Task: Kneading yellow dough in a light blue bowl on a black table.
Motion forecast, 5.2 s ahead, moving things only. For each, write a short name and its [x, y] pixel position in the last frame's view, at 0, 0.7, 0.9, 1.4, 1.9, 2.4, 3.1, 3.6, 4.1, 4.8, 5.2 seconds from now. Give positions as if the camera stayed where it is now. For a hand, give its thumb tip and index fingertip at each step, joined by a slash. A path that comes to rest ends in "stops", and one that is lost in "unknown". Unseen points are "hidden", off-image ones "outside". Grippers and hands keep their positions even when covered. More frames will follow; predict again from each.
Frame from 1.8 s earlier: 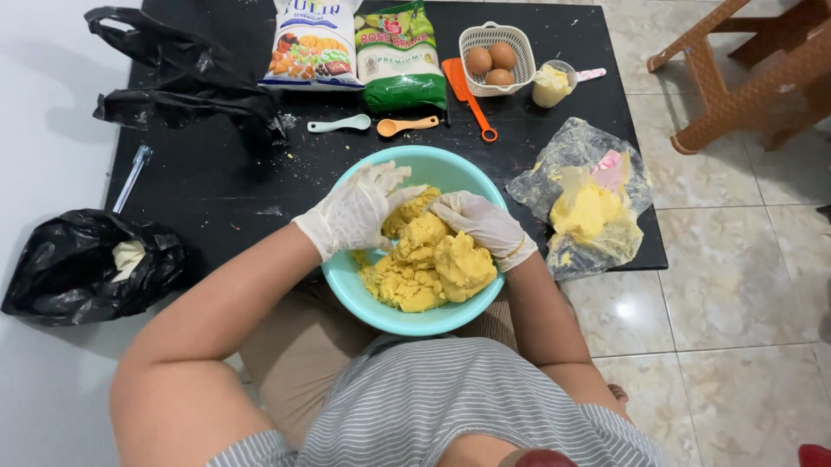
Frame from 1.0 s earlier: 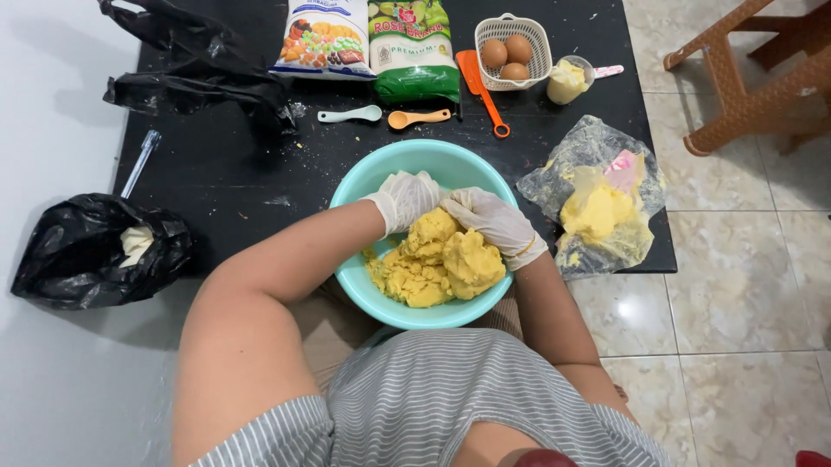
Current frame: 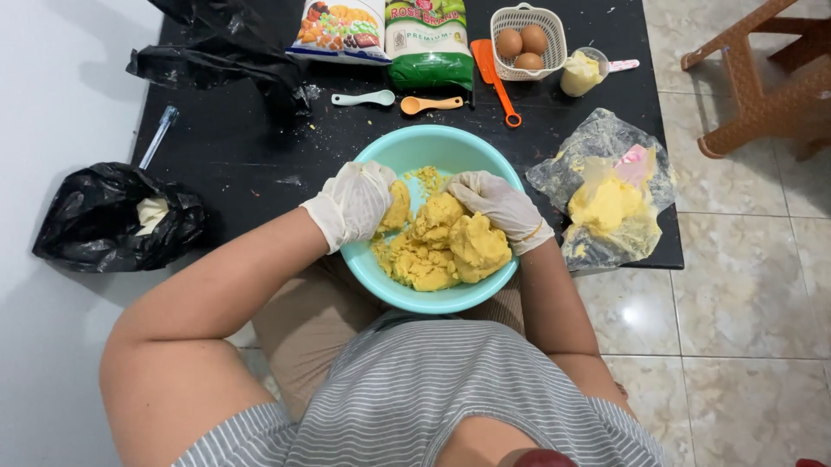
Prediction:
left hand: [387, 207]/[382, 199] [410, 226]/[420, 194] [409, 212]/[426, 183] [434, 195]/[432, 176] [439, 208]/[464, 176] [397, 241]/[453, 190] [425, 203]/[444, 182] [416, 225]/[417, 203] [376, 265]/[420, 200] [401, 224]/[416, 195] [406, 200]/[425, 184]

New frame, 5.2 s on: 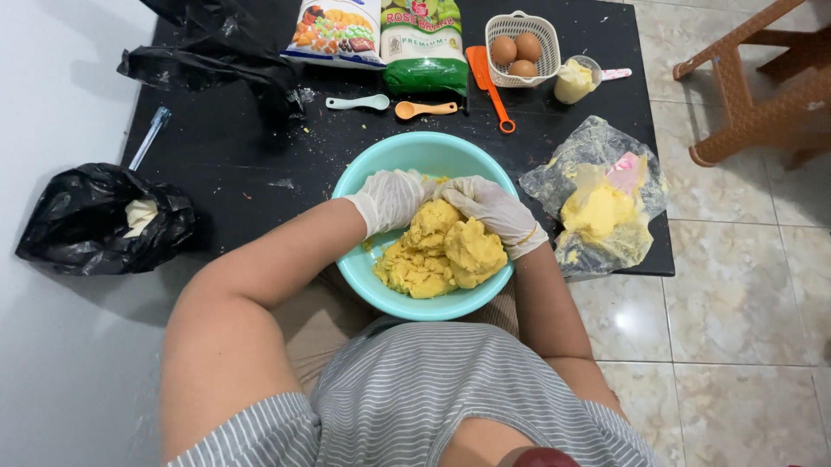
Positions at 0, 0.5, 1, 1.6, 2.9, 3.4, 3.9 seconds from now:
left hand: [402, 205]/[420, 190] [394, 229]/[407, 195] [384, 243]/[434, 189] [435, 210]/[448, 178] [396, 232]/[417, 206] [422, 215]/[430, 186] [394, 224]/[390, 210]

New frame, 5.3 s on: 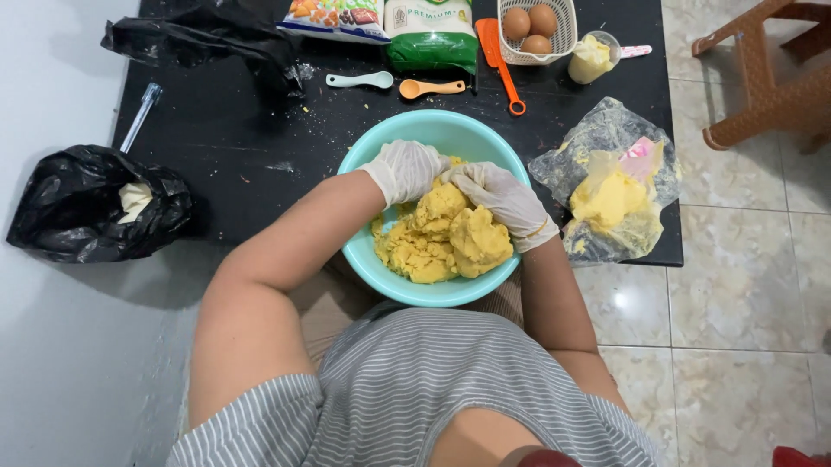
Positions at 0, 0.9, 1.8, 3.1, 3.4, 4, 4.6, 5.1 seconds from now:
yellow dough: [440, 231] [440, 232] [446, 227] [421, 223] [424, 224] [421, 234] stops
light blue plastic bowl: [434, 208] [428, 209] [440, 209] [435, 208] [440, 204] [441, 223] stops
left hand: [420, 179]/[441, 167] [419, 206]/[433, 189] [416, 216]/[416, 206] [418, 135]/[418, 105] [439, 120]/[429, 105] [468, 140]/[452, 127] [462, 138]/[444, 126] [447, 123]/[421, 136]
right hand: [452, 179]/[443, 197] [446, 183]/[442, 196] [466, 182]/[457, 177] [462, 251]/[459, 200] [484, 260]/[438, 168] [461, 241]/[425, 194] [454, 222]/[420, 195] [423, 170]/[403, 171]

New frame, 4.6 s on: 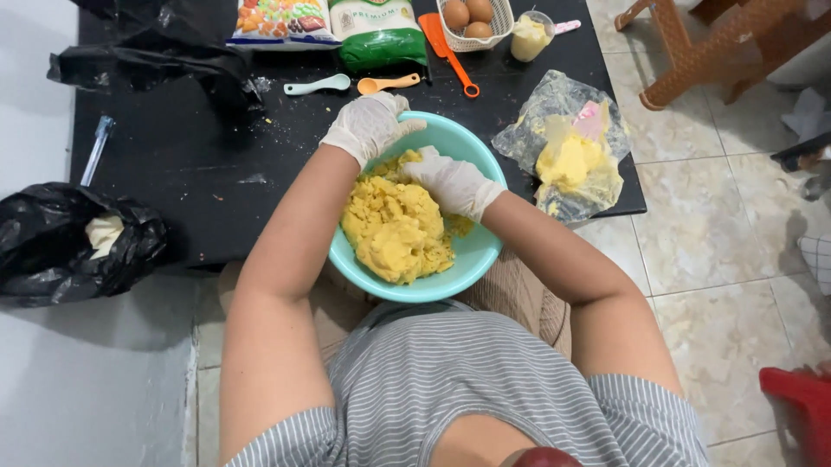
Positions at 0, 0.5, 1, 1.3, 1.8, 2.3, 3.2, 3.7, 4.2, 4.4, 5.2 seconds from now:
left hand: [423, 123]/[404, 116] [406, 109]/[384, 128] [415, 121]/[391, 114] [433, 128]/[405, 120] [434, 128]/[409, 115] [424, 130]/[401, 117] stops
right hand: [430, 201]/[394, 180] [392, 156]/[373, 161] [402, 179]/[386, 167] [444, 223]/[428, 199] [441, 239]/[429, 202] [417, 192]/[401, 160] [436, 201]/[399, 158] [446, 223]/[413, 186] [451, 247]/[423, 184] [448, 255]/[423, 187] [424, 216]/[411, 184]

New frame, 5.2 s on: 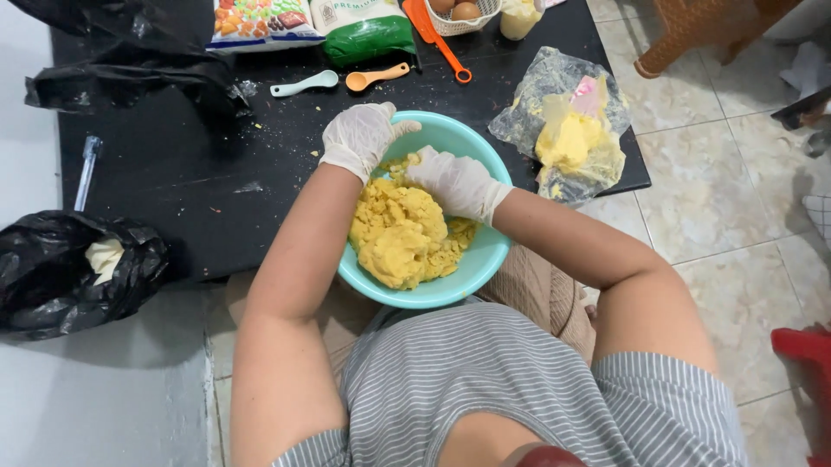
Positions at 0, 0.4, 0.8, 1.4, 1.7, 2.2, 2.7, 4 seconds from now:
left hand: [418, 125]/[392, 114] [413, 123]/[389, 114] [413, 110]/[389, 127] [415, 105]/[391, 121] [420, 105]/[393, 116] [409, 114]/[389, 125] [415, 112]/[391, 122] [407, 110]/[386, 108]
right hand: [424, 212]/[407, 180] [426, 169]/[401, 165] [396, 181]/[382, 172] [411, 211]/[419, 198] [410, 200]/[418, 192] [409, 179]/[404, 169] [441, 225]/[411, 174] [426, 207]/[402, 176]

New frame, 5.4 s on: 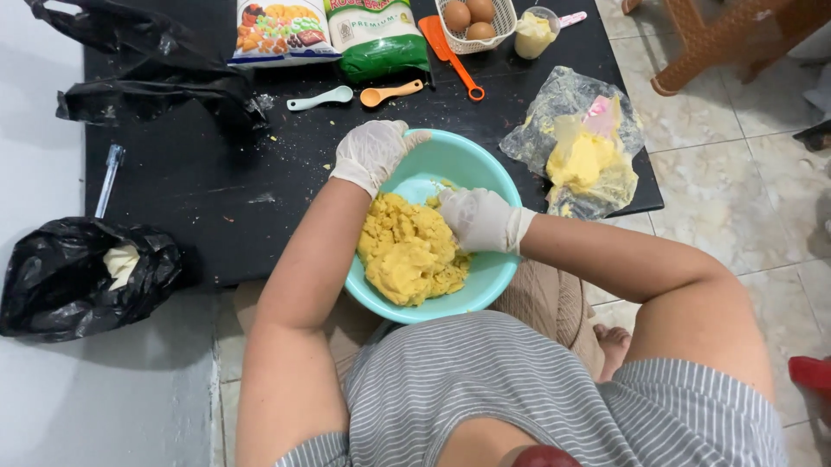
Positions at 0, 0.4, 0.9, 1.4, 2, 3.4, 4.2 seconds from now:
left hand: [428, 132]/[406, 135] [430, 132]/[408, 132] [426, 130]/[403, 132] [428, 133]/[403, 130] [421, 128]/[395, 128] [418, 128]/[399, 131] [414, 131]/[382, 143]
right hand: [440, 225]/[440, 209] [422, 212]/[426, 209] [492, 257]/[419, 200] [451, 198]/[447, 195] [449, 189]/[415, 169] [409, 200]/[408, 193] [665, 146]/[624, 118]

